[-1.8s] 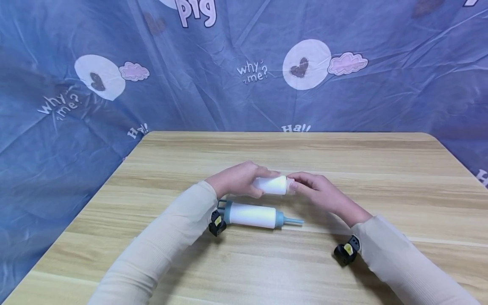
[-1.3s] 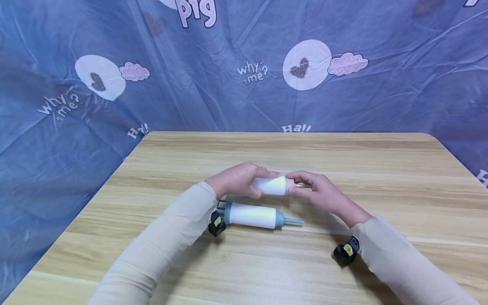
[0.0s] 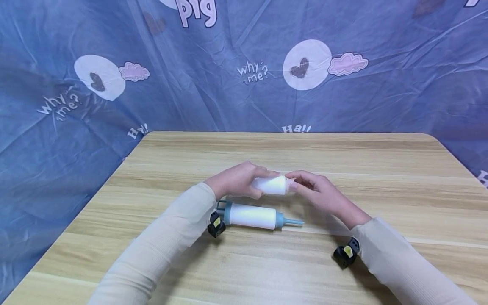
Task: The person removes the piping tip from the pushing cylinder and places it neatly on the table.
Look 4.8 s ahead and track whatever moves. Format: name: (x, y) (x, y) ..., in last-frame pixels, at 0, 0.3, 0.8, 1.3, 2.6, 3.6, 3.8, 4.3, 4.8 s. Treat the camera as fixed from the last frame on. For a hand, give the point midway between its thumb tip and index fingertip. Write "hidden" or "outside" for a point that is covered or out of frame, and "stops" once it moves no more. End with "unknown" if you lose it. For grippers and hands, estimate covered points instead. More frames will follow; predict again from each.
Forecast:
left hand: (276, 186) (276, 185) (275, 186) (275, 186) (275, 185) (273, 185) (271, 185) (267, 190) (264, 191)

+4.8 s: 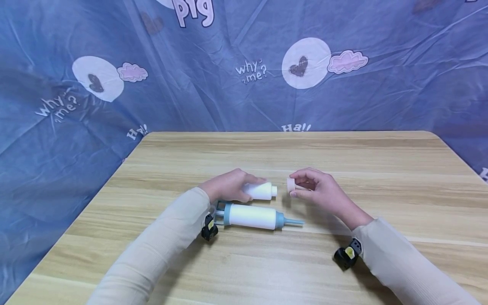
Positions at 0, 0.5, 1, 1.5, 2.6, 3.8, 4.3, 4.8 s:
pink screw ring: (291, 184) (291, 185) (291, 185) (290, 183) (285, 183) (276, 180) (278, 181) (281, 183)
thin pink piping tip: (302, 188) (302, 188) (302, 188) (300, 187) hidden (289, 185) stops
left hand: (263, 192) (263, 193) (262, 194) (276, 186) (290, 184) (282, 180) (283, 181) (285, 184)

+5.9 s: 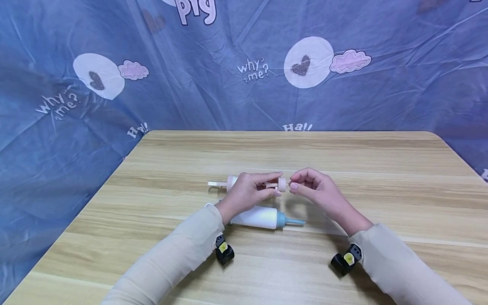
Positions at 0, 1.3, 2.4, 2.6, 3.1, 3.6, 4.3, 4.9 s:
pink screw ring: (282, 184) (302, 182) (337, 180) (338, 182) (344, 191) (343, 193) (342, 192) hidden
thin pink piping tip: (274, 186) (291, 184) (320, 186) (322, 186) (323, 191) (323, 196) (315, 195) (315, 195)
left hand: (287, 185) (296, 183) (327, 187) (329, 187) (330, 193) (327, 198) (319, 187) (289, 188)
right hand: (297, 184) (308, 182) (343, 180) (344, 182) (345, 190) (344, 192) (342, 189) (317, 180)

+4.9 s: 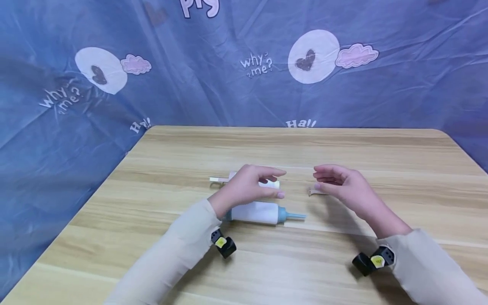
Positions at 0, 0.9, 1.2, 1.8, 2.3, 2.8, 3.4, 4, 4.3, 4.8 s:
white piping cylinder with blue nozzle: (255, 213) (254, 211) (254, 210) (253, 205) (253, 202) stops
left hand: (291, 185) (273, 216) (273, 216) (274, 210) stops
right hand: (320, 177) (304, 183) (303, 186) (297, 191) (291, 201) (288, 203) (289, 206) (288, 208) (288, 209) (288, 204)

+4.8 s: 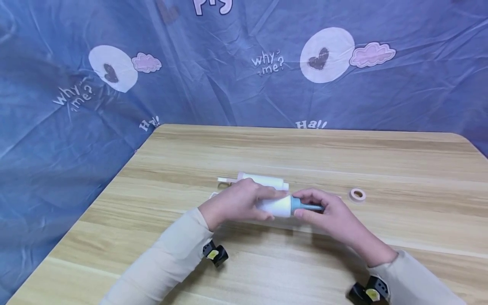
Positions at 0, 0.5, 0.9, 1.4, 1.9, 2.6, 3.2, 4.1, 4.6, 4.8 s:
right hand: (300, 206) (303, 205) (303, 206) (305, 208) (309, 201) (304, 209) (302, 211) (302, 206) (301, 209) (302, 210)

